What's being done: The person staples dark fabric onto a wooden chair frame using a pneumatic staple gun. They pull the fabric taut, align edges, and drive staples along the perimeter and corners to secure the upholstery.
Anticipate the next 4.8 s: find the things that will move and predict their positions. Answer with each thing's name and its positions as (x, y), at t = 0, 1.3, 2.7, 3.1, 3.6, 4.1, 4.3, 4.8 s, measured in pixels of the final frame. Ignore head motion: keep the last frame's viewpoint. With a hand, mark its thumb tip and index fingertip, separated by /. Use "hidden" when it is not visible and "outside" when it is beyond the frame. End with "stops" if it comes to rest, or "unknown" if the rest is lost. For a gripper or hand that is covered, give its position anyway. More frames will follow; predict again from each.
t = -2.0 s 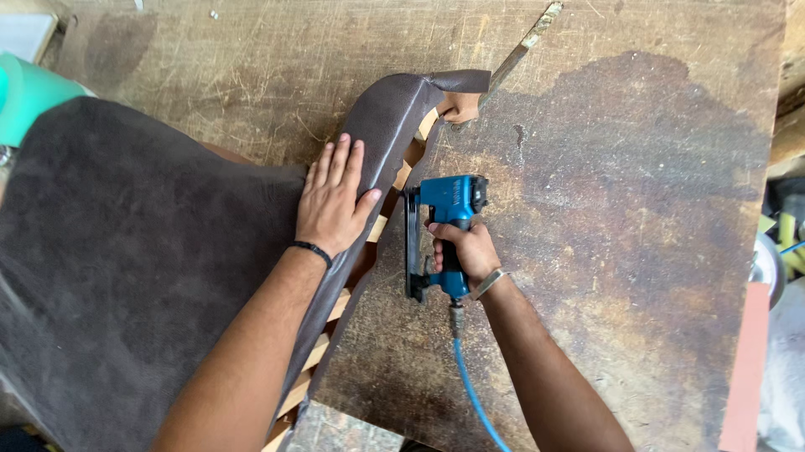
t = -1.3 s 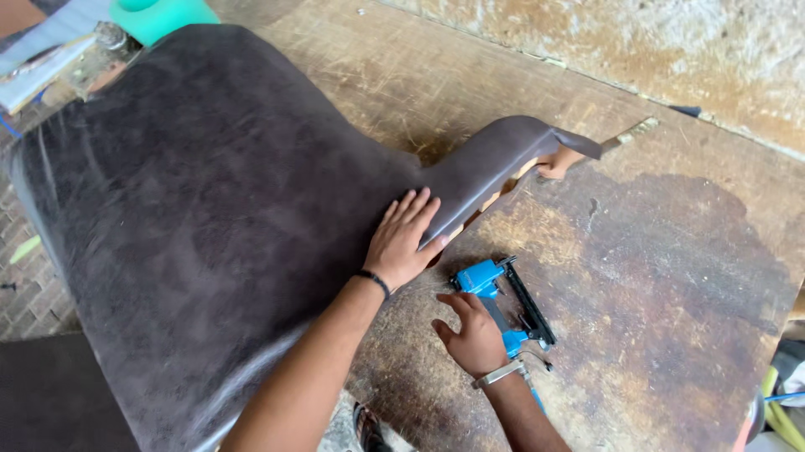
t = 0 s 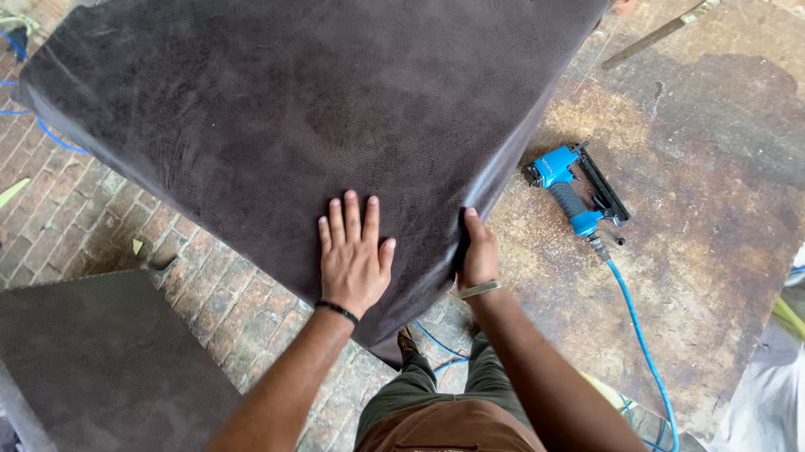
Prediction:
blue pneumatic staple gun: (575, 191) (575, 191) (506, 227) (508, 242) (479, 258) (515, 214) (540, 189) (524, 158)
dark upholstery fabric: (314, 113) (345, 128) (333, 121) (335, 127) (338, 115) (338, 54) (338, 54) (342, 28)
left hand: (393, 232)/(371, 191) (473, 190)/(460, 152) (460, 198)/(477, 138) (426, 228)/(412, 190) (430, 249)/(427, 186) (472, 141)/(460, 95) (476, 95)/(461, 53) (479, 86)/(465, 40)
right hand: (471, 201)/(461, 201) (494, 179)/(481, 180) (500, 234)/(492, 222) (502, 260)/(490, 238) (471, 276)/(468, 255) (498, 237)/(506, 226) (512, 213)/(516, 179) (519, 38)/(502, 52)

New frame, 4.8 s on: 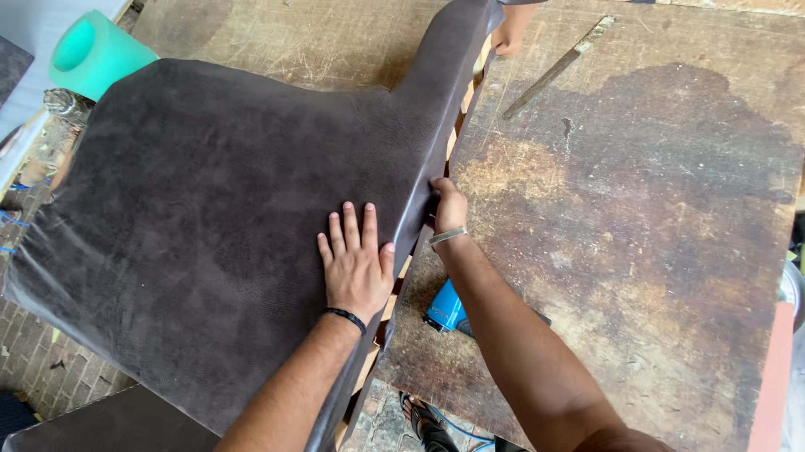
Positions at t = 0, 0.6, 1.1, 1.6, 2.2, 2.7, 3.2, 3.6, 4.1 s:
blue pneumatic staple gun: (453, 311) (453, 311) (478, 279) (466, 238) (459, 244) (443, 283) (465, 326) (462, 345) (427, 353)
dark upholstery fabric: (226, 232) (245, 201) (225, 201) (238, 192) (245, 181) (252, 194) (247, 264) (247, 264) (230, 326)
left hand: (390, 243)/(367, 203) (447, 159)/(446, 115) (412, 201)/(411, 152) (412, 209)/(414, 155) (393, 171)/(394, 151) (391, 173)/(397, 158) (364, 196)/(373, 179) (338, 406)/(300, 378) (344, 417)/(331, 427)
right hand: (433, 176)/(423, 187) (447, 166)/(443, 175) (442, 308)/(465, 276) (451, 235)/(455, 241) (443, 247)/(447, 251) (427, 279)/(434, 288) (455, 313)/(466, 322) (465, 348)/(470, 330) (443, 353)/(457, 330)

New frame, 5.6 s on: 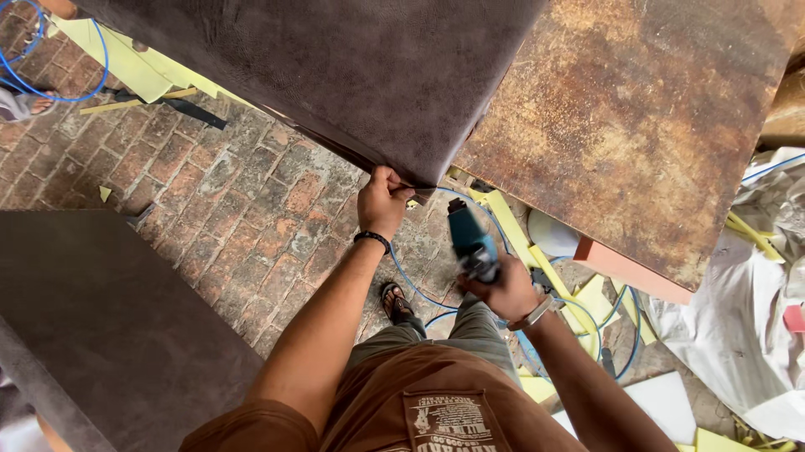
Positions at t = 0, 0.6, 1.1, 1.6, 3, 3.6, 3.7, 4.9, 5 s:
blue pneumatic staple gun: (475, 251) (508, 233) (524, 236) (533, 266) (512, 247) (510, 237) (499, 252) (452, 247) (453, 246)
dark upholstery fabric: (346, 56) (346, 39) (346, 39) (346, 39) (346, 39) (340, 61) (344, 67) (342, 60) (344, 58)
left hand: (412, 187)/(397, 180) (418, 210)/(398, 193) (486, 267)/(481, 197) (486, 312)/(483, 288) (465, 242)/(493, 248) (423, 216)/(416, 215) (414, 209)/(413, 207) (427, 188)/(406, 185) (421, 185)/(400, 184)
right hand: (463, 279)/(474, 260) (490, 250)/(496, 241) (536, 251)/(506, 223) (567, 267)/(552, 246) (526, 254)/(493, 233) (515, 270)/(520, 215) (503, 285)/(496, 232) (458, 271)/(459, 237) (458, 271)/(456, 235)

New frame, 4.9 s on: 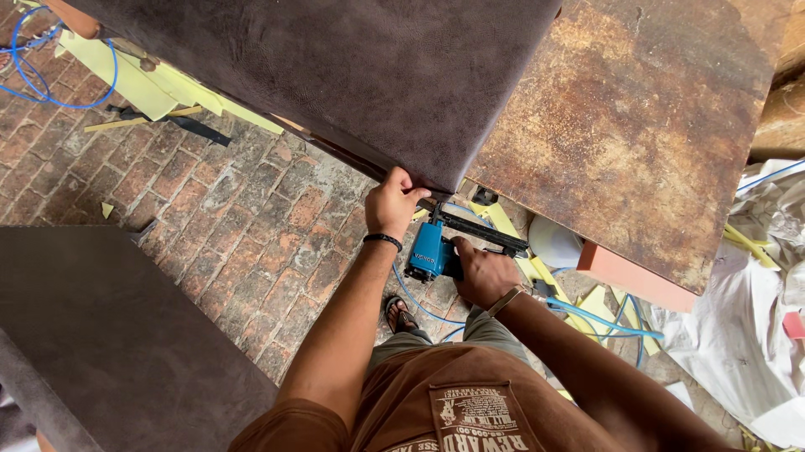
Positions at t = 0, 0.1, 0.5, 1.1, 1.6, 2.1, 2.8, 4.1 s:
blue pneumatic staple gun: (453, 247) (453, 247) (447, 240) (451, 242) (461, 253) (353, 91) outside outside
dark upholstery fabric: (352, 63) (353, 61) (359, 56) (359, 56) (359, 56) (359, 56) outside outside
left hand: (426, 190)/(405, 187) (420, 187)/(399, 186) (391, 197)/(381, 203) (367, 222)/(358, 229) (359, 209)/(350, 216) (318, 149)/(313, 151) (207, 5)/outside (244, 5)/outside
right hand: (457, 271)/(458, 238) (457, 271)/(455, 236) (451, 259)/(450, 228) (452, 277)/(458, 230) (470, 290)/(472, 250) (374, 145)/(376, 103) outside outside

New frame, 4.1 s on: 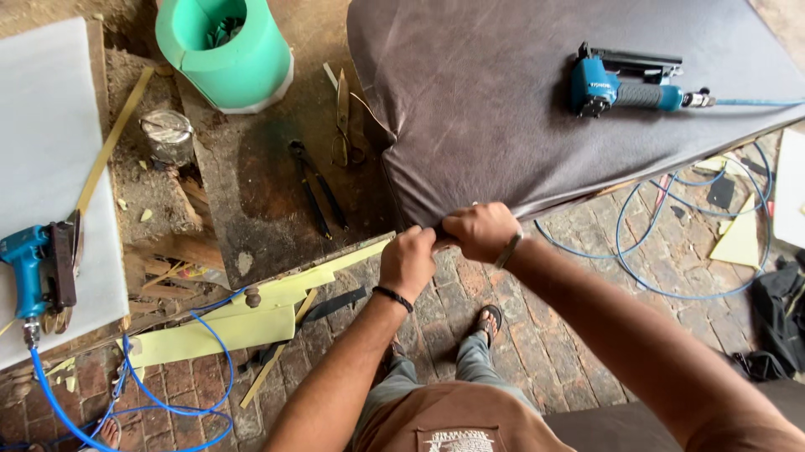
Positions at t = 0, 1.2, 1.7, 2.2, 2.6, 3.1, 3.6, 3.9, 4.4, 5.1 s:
dark upholstery fabric: (553, 88) (580, 46) (575, 44) (559, 60) (541, 66) (528, 73) (519, 81) (521, 81) (495, 67) (506, 57)
left hand: (429, 246)/(430, 244) (449, 216)/(435, 218) (426, 224)/(429, 230) (401, 253)/(398, 241) (414, 226)/(413, 226) (420, 225)/(416, 220) (392, 156)/(369, 132) (390, 154)/(374, 122) (359, 147)/(339, 122) (366, 160)/(337, 131)
right hand: (444, 235)/(454, 229) (470, 221)/(475, 208) (465, 211)/(467, 212) (463, 241)/(450, 221) (436, 206)/(433, 210) (432, 215)/(434, 217) (435, 264)/(433, 250) (489, 235)/(480, 243) (485, 210)/(487, 210) (447, 150)/(419, 152)

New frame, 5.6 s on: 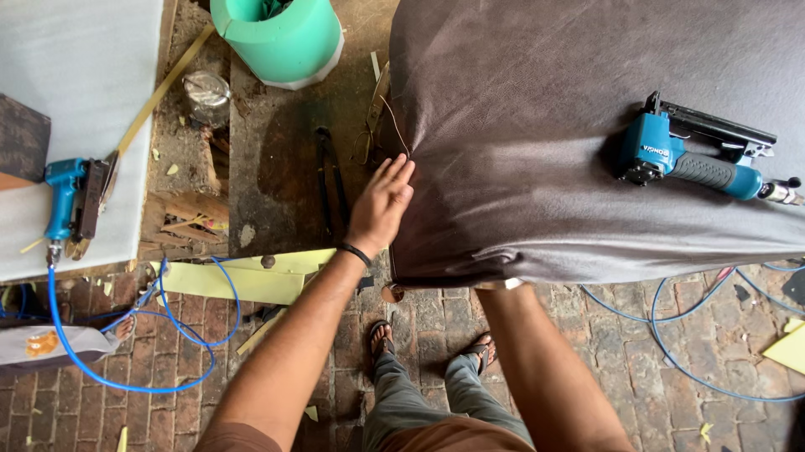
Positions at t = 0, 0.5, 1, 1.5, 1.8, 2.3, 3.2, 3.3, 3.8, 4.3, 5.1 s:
blue pneumatic staple gun: (694, 151) (694, 151) (694, 151) (694, 151) (694, 151) (659, 264) (492, 329) (486, 327) (483, 318) (734, 265) (794, 187)
dark upholstery fabric: (585, 132) (561, 140) (558, 159) (546, 155) (552, 155) (582, 159) (559, 160) (563, 163) (566, 169) (634, 161) (649, 150)
left hand: (407, 184)/(405, 155) (422, 181)/(427, 143) (465, 253)/(470, 205) (470, 290)/(482, 231) (467, 293)/(470, 229) (455, 278)/(468, 217) (427, 269)/(462, 222) (425, 264)/(467, 223) (429, 264)/(474, 221) (517, 280)/(496, 224) (545, 255)/(553, 250)
right hand: (503, 169)/(457, 163) (586, 280)/(507, 252) (513, 279)/(511, 280) (508, 286)/(506, 297) (635, 192)/(676, 154) (578, 264)/(594, 236) (458, 344)/(471, 298) (454, 345)/(465, 299) (458, 339)/(472, 298) (703, 290)/(727, 265) (658, 249)/(647, 250)

